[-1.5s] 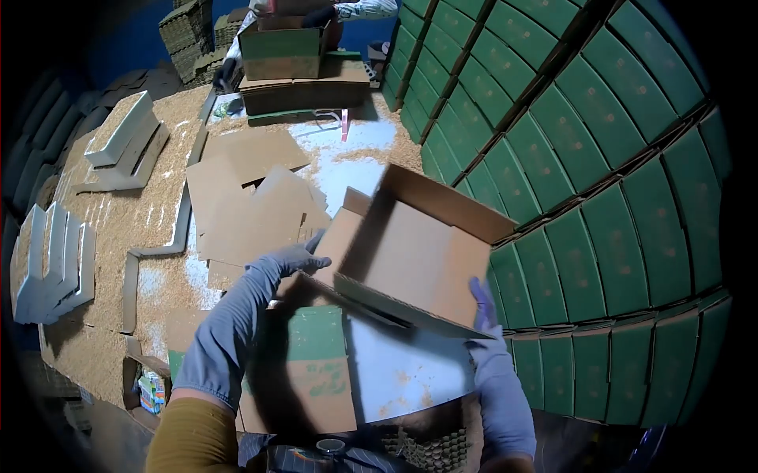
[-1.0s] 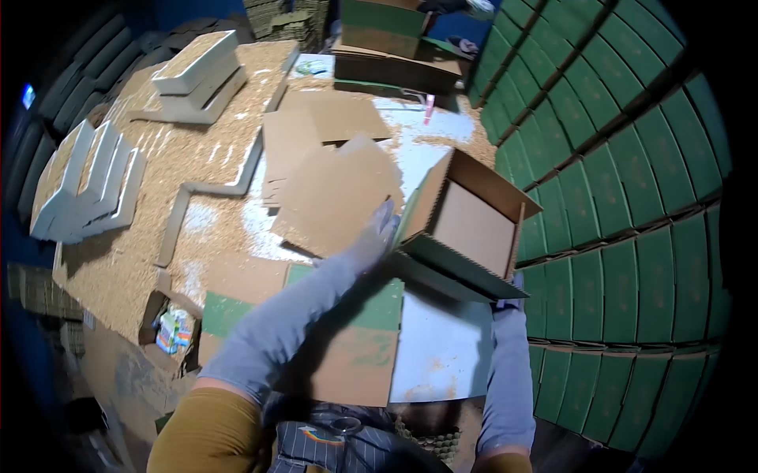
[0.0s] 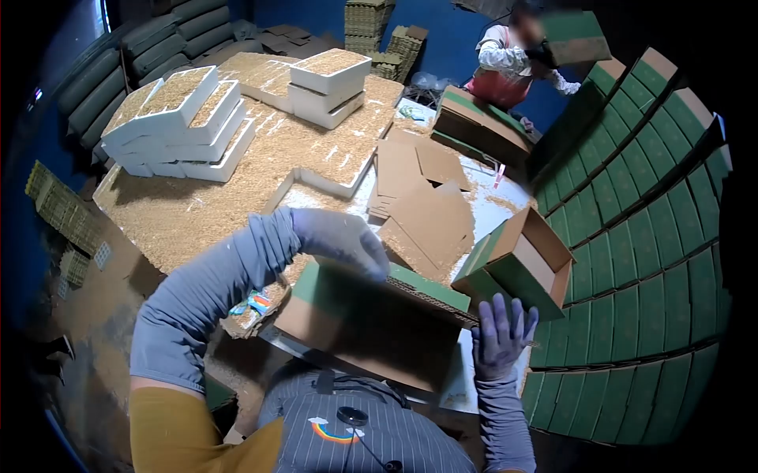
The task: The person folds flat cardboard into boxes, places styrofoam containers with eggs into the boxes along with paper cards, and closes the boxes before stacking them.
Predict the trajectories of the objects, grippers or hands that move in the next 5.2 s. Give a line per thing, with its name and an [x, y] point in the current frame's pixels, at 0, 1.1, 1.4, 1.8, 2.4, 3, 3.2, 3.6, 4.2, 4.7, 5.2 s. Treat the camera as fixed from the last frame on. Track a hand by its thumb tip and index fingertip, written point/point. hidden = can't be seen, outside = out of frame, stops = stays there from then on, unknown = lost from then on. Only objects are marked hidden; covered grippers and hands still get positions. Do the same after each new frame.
green and brown cardboard box: [379, 319] [406, 329] [422, 309] [417, 326] [420, 336] [408, 350] [404, 374] [400, 326] stops
styrofoam tray filled with husks: [195, 236] [195, 236] [195, 236] [195, 236] [158, 249] [436, 252] [429, 301] [392, 326] [380, 328] stops
brown cardboard sheet: [429, 231] [429, 231] [429, 231] [429, 231] [429, 231] [429, 231] [429, 231] [429, 231] [420, 225] [460, 233] [457, 239]
left hand: [380, 281]/[383, 273] [375, 375]/[405, 339] [359, 282]/[362, 270] [177, 277]/[169, 279] [125, 258]/[114, 255] [354, 249]/[352, 210] [381, 280]/[368, 250] [361, 300]/[354, 264] [247, 303]/[233, 291] [232, 297]/[227, 298] [243, 306]/[234, 304]
right hand: [476, 327]/[486, 305] [472, 335]/[475, 313] [496, 299]/[490, 284] [486, 305]/[480, 303] [496, 317]/[491, 313] [491, 292]/[485, 290] [483, 306]/[472, 305] [458, 253]/[455, 252] [447, 223]/[453, 211] [497, 267]/[500, 256] [496, 285]/[497, 268]

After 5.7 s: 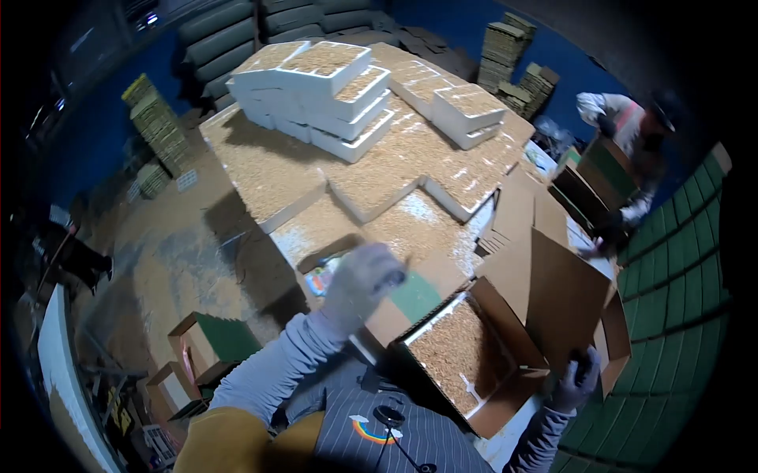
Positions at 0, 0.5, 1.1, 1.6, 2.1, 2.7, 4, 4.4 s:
green and brown cardboard box: [474, 355] [474, 355] [472, 352] [621, 419] [608, 338] [616, 336] stops
green and brown cardboard box: [417, 296] [417, 296] [417, 296] [417, 296] [417, 296] [446, 321] [463, 271] [458, 289]
brown cardboard sheet: [566, 302] [471, 360] [464, 357] [464, 357] [464, 357] hidden hidden hidden
left hand: [399, 287]/[400, 280] [439, 340]/[439, 339] [450, 336]/[444, 312] [592, 307]/[573, 293] [561, 313]/[557, 306] [380, 326]/[387, 294] [454, 209]/[459, 197] [487, 289]/[517, 269]
right hand: [572, 360]/[583, 349] [452, 400]/[454, 390] [482, 381]/[490, 373] [606, 471]/[612, 455] [612, 373]/[605, 365] [487, 369]/[480, 367] [512, 332]/[519, 327] [448, 329]/[454, 301]

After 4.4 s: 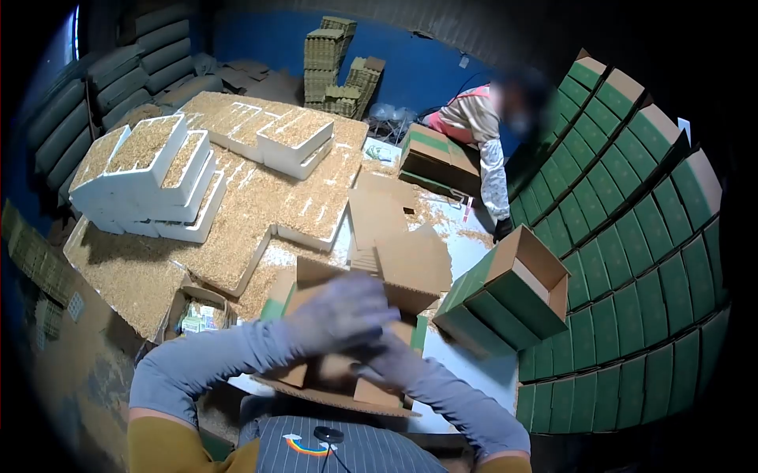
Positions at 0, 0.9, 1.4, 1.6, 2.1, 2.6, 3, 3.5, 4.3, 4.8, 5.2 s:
green and brown cardboard box: [343, 349] [369, 346] [375, 341] [376, 337] [371, 345] [366, 354] [353, 410] [350, 354] stops
styrofoam tray filled with husks: [314, 213] [314, 213] [313, 212] [310, 219] [285, 215] [386, 254] [352, 352] [354, 362] stops
brown cardboard sheet: [415, 263] [415, 263] [415, 263] [415, 263] [415, 263] [415, 263] [415, 263] [415, 263] [431, 263] [428, 259] [328, 325]
left hand: [371, 333]/[389, 305] [313, 298]/[312, 295] [309, 229]/[309, 239] [304, 229]/[297, 240] [265, 218]/[238, 216] [316, 252]/[326, 253] [310, 336]/[296, 303] [298, 349]/[304, 315] [192, 343]/[190, 342] [183, 332]/[178, 328] [283, 355]/[286, 341]
right hand: [359, 372]/[349, 348] [436, 325]/[433, 318] [446, 338]/[448, 335] [444, 335]/[446, 332] [443, 332]/[441, 329] [430, 301]/[426, 294] [416, 314]/[409, 312] [414, 284]/[436, 275] [462, 297]/[468, 287] [467, 300]/[472, 287] [381, 358]/[370, 351]

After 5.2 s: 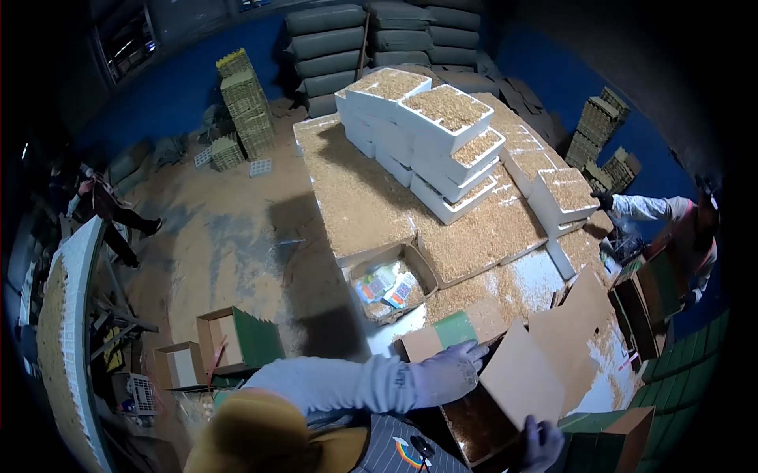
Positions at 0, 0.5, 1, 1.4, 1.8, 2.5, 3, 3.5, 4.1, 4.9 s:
green and brown cardboard box: [480, 420] [480, 420] [486, 406] [491, 395] outside [624, 460] [634, 454] stops
green and brown cardboard box: [452, 331] [452, 331] [452, 331] [452, 331] [452, 331] [452, 331] [491, 395] [505, 402] [494, 398] [509, 404]
brown cardboard sheet: [521, 378] [488, 414] [485, 401] [485, 401] [485, 401] [485, 401] hidden hidden hidden hidden
left hand: [467, 372]/[477, 363] [475, 395]/[484, 388] unknown
right hand: [527, 430]/[529, 420] [502, 445]/[501, 438] unknown

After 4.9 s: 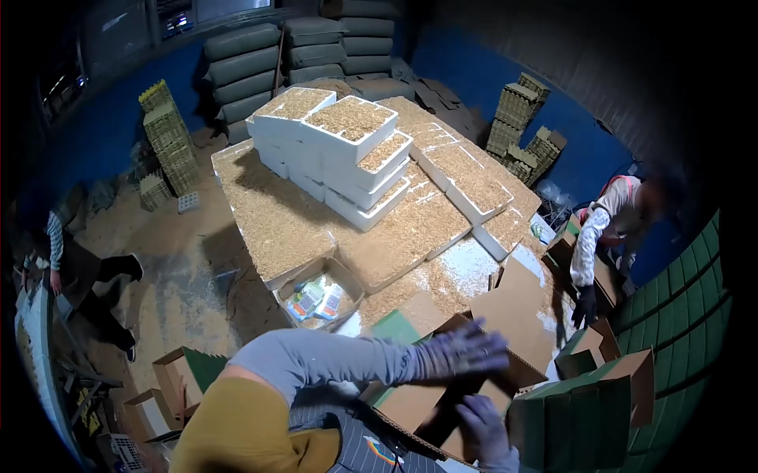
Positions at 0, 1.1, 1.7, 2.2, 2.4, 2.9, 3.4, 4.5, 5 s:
green and brown cardboard box: [456, 390] [449, 395] [451, 395] [433, 435] [414, 435] [439, 383] stops
styrofoam tray filled with husks: [351, 127] [350, 124] [410, 157] [489, 382] [472, 382] [462, 375] [431, 357] [431, 357] hidden
brown cardboard sheet: [528, 353] [528, 353] [528, 353] [528, 353] [528, 353] [528, 353] [515, 338] [464, 377] [431, 389]
left hand: [470, 368]/[502, 368] [335, 133]/[311, 146] [372, 148]/[379, 159] [463, 353]/[455, 337] [437, 359]/[443, 327] [433, 358]/[434, 330] [322, 300]/[303, 293] [436, 321]/[442, 311] [435, 338]/[436, 324]
right hand: [458, 432]/[460, 411] [516, 391]/[502, 393] [522, 406]/[509, 404] [521, 397]/[512, 392] [506, 393]/[499, 389] [517, 349]/[528, 342] [532, 361]/[539, 361] [458, 437]/[459, 431] [488, 430]/[498, 419]

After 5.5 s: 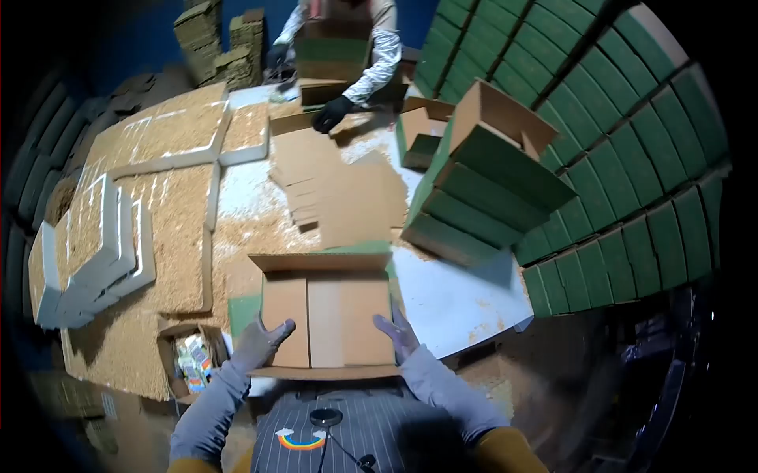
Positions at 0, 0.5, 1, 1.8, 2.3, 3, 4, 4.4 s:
green and brown cardboard box: [450, 219] [450, 219] [450, 219] [481, 227] [475, 226] [458, 210] stops
green and brown cardboard box: [468, 195] [468, 195] [468, 195] [484, 215] [492, 206] [479, 188] stops
green and brown cardboard box: [500, 148] [500, 148] [500, 148] [500, 194] [511, 179] [503, 163] stops
green and brown cardboard box: [326, 317] [645, 192] [560, 135] [531, 136] [540, 124] stops
green and brown cardboard box: [245, 307] [245, 307] [245, 307] [245, 307] [245, 307] [280, 327] [287, 338] [284, 340]
green and brown cardboard box: [438, 240] [438, 240] [438, 240] [466, 241] [457, 244] [435, 233] stops
left hand: [294, 323]/[281, 308] [474, 147]/[470, 155] [456, 141]/[448, 143] [452, 171]/[451, 158] [421, 174]/[409, 155] [275, 378]/[283, 357] [284, 317]/[307, 305] [268, 353]/[260, 304]
right hand: [382, 320]/[384, 299] [651, 255]/[645, 240] [571, 160]/[557, 159] [552, 191]/[544, 193] [547, 229]/[541, 235] [399, 326]/[395, 317] [332, 358]/[325, 355] [358, 304]/[366, 273]

